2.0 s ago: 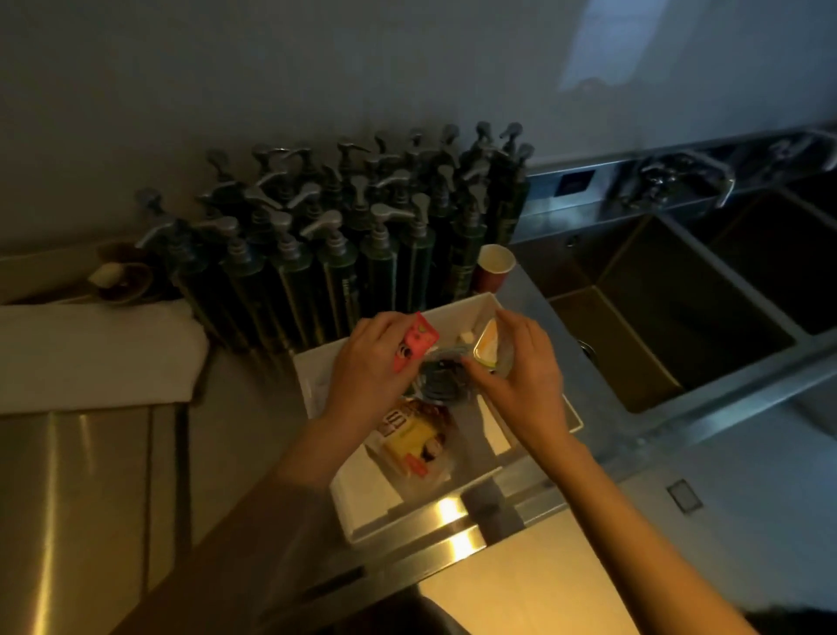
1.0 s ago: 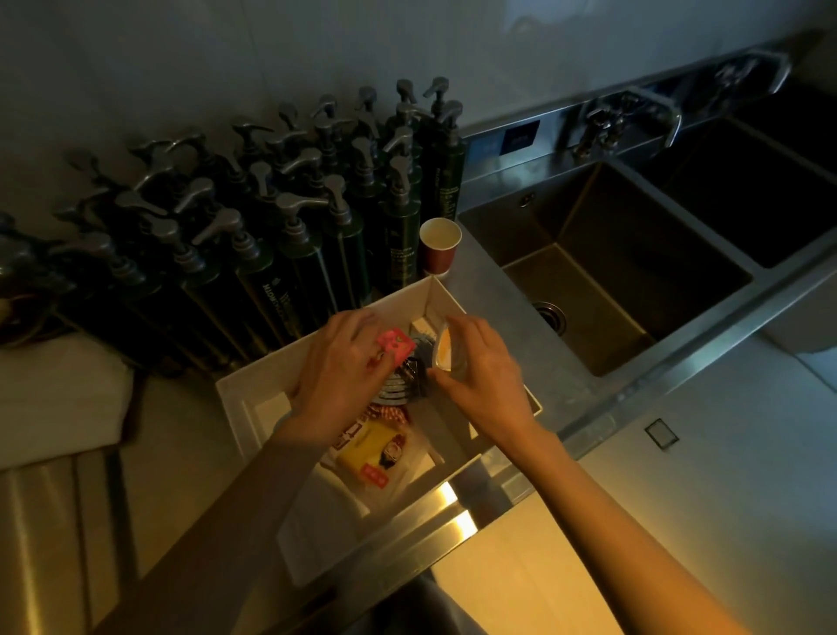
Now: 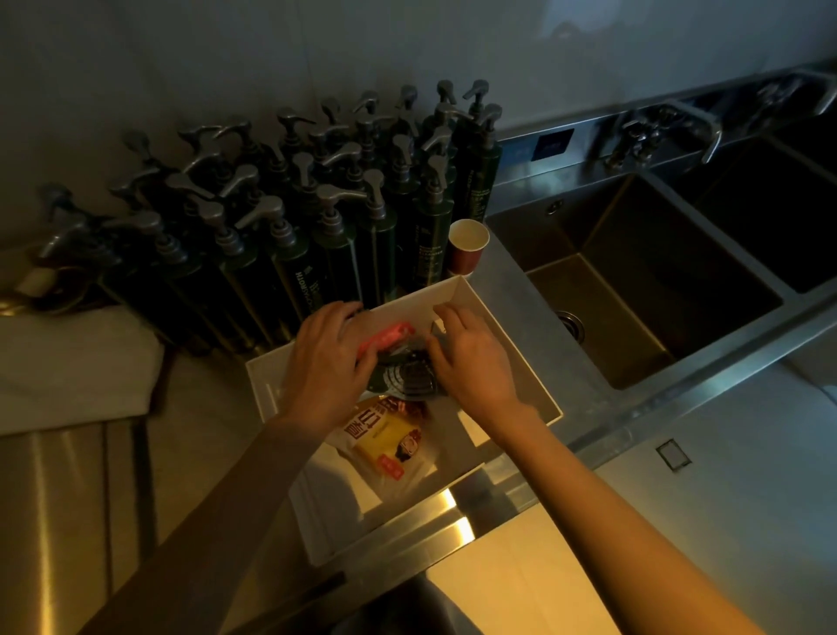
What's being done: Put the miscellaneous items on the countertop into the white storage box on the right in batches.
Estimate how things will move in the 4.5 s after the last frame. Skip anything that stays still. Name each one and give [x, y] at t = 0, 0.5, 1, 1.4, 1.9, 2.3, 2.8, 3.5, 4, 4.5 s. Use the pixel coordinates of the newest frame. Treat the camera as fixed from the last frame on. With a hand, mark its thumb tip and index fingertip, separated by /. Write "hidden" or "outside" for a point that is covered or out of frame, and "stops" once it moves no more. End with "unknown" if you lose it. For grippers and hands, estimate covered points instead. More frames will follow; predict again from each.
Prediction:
left hand: [372, 342]/[363, 314] [288, 332]/[275, 314] [172, 357]/[155, 339] outside outside outside outside outside outside outside
right hand: [425, 332]/[434, 303] [345, 309]/[357, 289] [260, 323]/[273, 304] [65, 403]/[94, 372] [30, 581]/[73, 513] [74, 563]/[79, 541] outside outside outside [10, 364]/[15, 323]

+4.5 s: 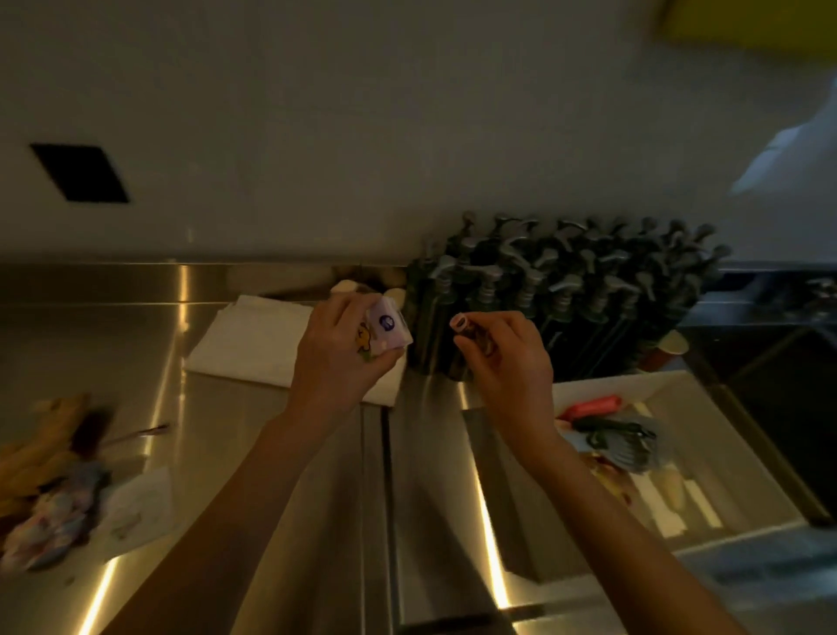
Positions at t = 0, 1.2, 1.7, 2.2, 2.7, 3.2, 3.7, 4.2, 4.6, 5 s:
small dark red patterned tube: [471, 331] [725, 438] [669, 435] hidden hidden hidden hidden hidden hidden hidden
purple tissue pack: [383, 329] [601, 443] [603, 460] stops
small pink-white plush toy: [52, 520] [52, 520] [52, 520] [52, 520] [52, 520] [52, 520] [52, 520] [52, 520] [52, 520] [79, 509]
white card with a drawing: [136, 512] [136, 512] [136, 512] [136, 512] [136, 512] [136, 512] [136, 512] [136, 512] [128, 514] [132, 533]
left hand: [399, 354]/[377, 300] [617, 466]/[609, 417] [602, 423]/[580, 396] [533, 413]/[514, 392] [340, 447]/[314, 427] [164, 568]/[141, 545] [64, 575]/[17, 550] [52, 568]/[5, 536] [60, 548]/[10, 533] [84, 529]/[50, 515]
right hand: [462, 341]/[469, 317] [692, 441]/[690, 425] [649, 440]/[644, 423] [618, 399]/[607, 376] [427, 409]/[419, 371] [256, 509]/[258, 476] [134, 527]/[151, 485] [105, 528]/[144, 456] [111, 529]/[146, 470] [141, 498]/[143, 492]

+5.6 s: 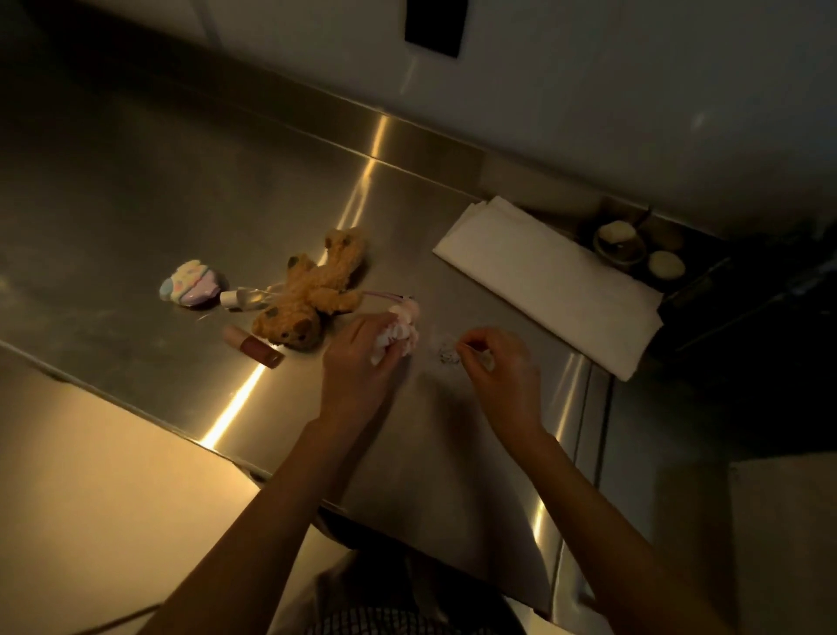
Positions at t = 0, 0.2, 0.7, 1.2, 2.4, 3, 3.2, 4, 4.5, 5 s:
small pink-white plush toy: [396, 331] [452, 306] [738, 314] outside outside stops
white card with a drawing: [460, 354] [522, 342] [828, 392] outside outside outside stops
left hand: [401, 340]/[394, 319] [456, 318]/[452, 292] [763, 336]/[757, 296] outside outside outside outside [490, 421]/[465, 393] [355, 387]/[338, 357] [313, 348]/[286, 311]
right hand: [462, 349]/[462, 348] [535, 340]/[536, 335] outside outside outside outside outside [589, 426]/[583, 404] [420, 379]/[429, 357] [387, 311]/[396, 299]

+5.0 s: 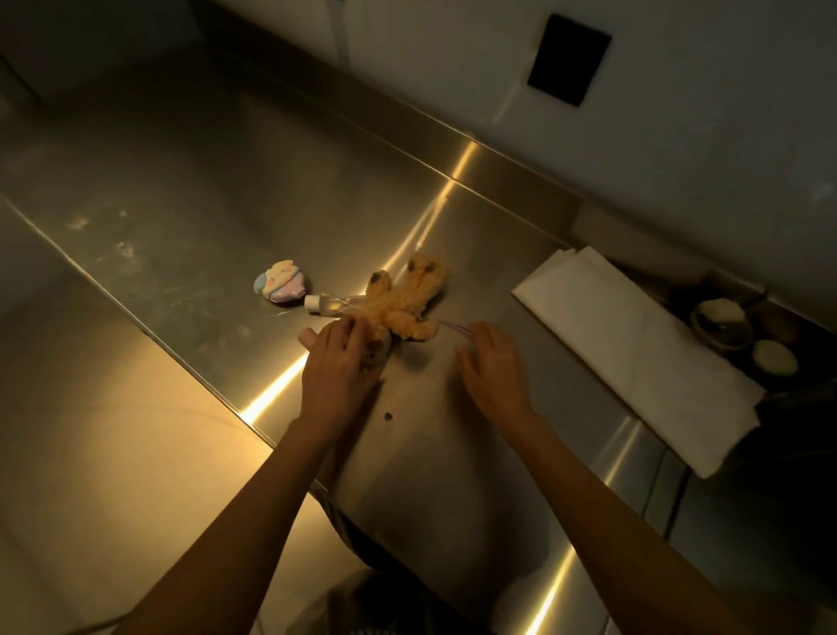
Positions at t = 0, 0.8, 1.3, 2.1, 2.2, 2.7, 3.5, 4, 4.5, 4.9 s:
brown teddy bear: [395, 308] [403, 306] [450, 286] [802, 396] outside outside outside outside stops
thin pink hair clip: [452, 327] [459, 328] [530, 326] outside outside outside outside outside outside hidden
left hand: [382, 367]/[365, 326] [393, 345]/[376, 307] [443, 315]/[428, 278] [807, 456]/[794, 384] outside outside outside outside outside outside
right hand: [463, 348]/[471, 335] [478, 336]/[479, 333] [540, 340]/[543, 336] outside outside outside outside outside outside outside

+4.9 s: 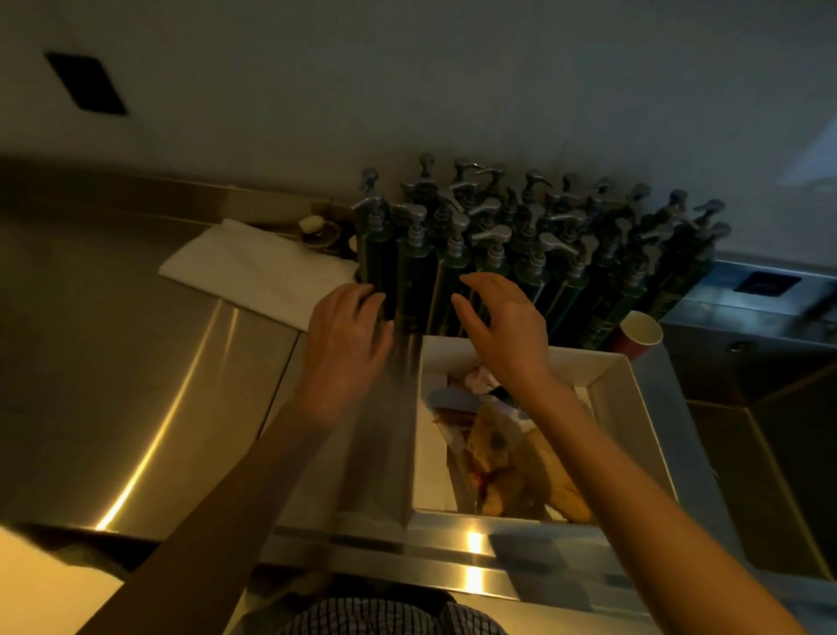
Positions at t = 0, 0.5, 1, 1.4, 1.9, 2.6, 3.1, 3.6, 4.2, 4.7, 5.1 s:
red-brown lip gloss tube: outside outside outside outside outside outside outside outside [249, 300] [446, 386] [544, 429]
small clear bottle with white cap: outside outside outside outside outside outside outside [87, 279] [327, 310] [524, 391] [611, 453]
left hand: [386, 319]/[377, 297] [182, 367]/[170, 348] [44, 413]/[38, 400] outside outside outside outside [27, 302]/outside [264, 330]/[263, 266] [455, 423]/[458, 348] [551, 465]/[557, 389]
right hand: [458, 295]/[464, 277] [269, 353]/[280, 319] [128, 388]/[152, 376] outside/[19, 378] outside outside outside [76, 284]/[90, 264] [324, 322]/[345, 301] [528, 407]/[549, 388] [620, 470]/[634, 453]

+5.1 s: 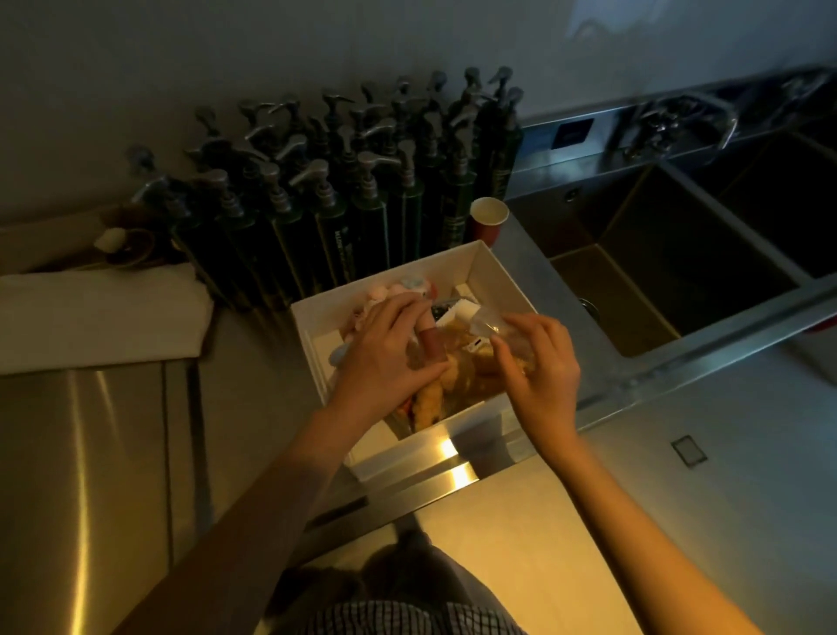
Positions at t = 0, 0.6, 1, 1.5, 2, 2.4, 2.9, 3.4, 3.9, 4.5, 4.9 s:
red-brown lip gloss tube: [429, 335] [496, 323] [496, 346] hidden hidden hidden hidden hidden hidden hidden hidden
small clear bottle with white cap: [490, 327] [547, 334] [533, 305] [453, 286] hidden hidden hidden hidden hidden hidden hidden
left hand: [448, 362]/[427, 295] [514, 352]/[503, 297] [482, 316]/[469, 272] [414, 299]/[404, 269] [380, 280]/[366, 253] [222, 298]/[194, 273] outside outside outside outside outside
right hand: [500, 338]/[507, 318] [550, 339]/[557, 328] [540, 308]/[545, 298] [461, 290]/[459, 274] [428, 260]/[431, 231] [270, 267]/[281, 231] [36, 426]/[57, 392] outside outside outside outside

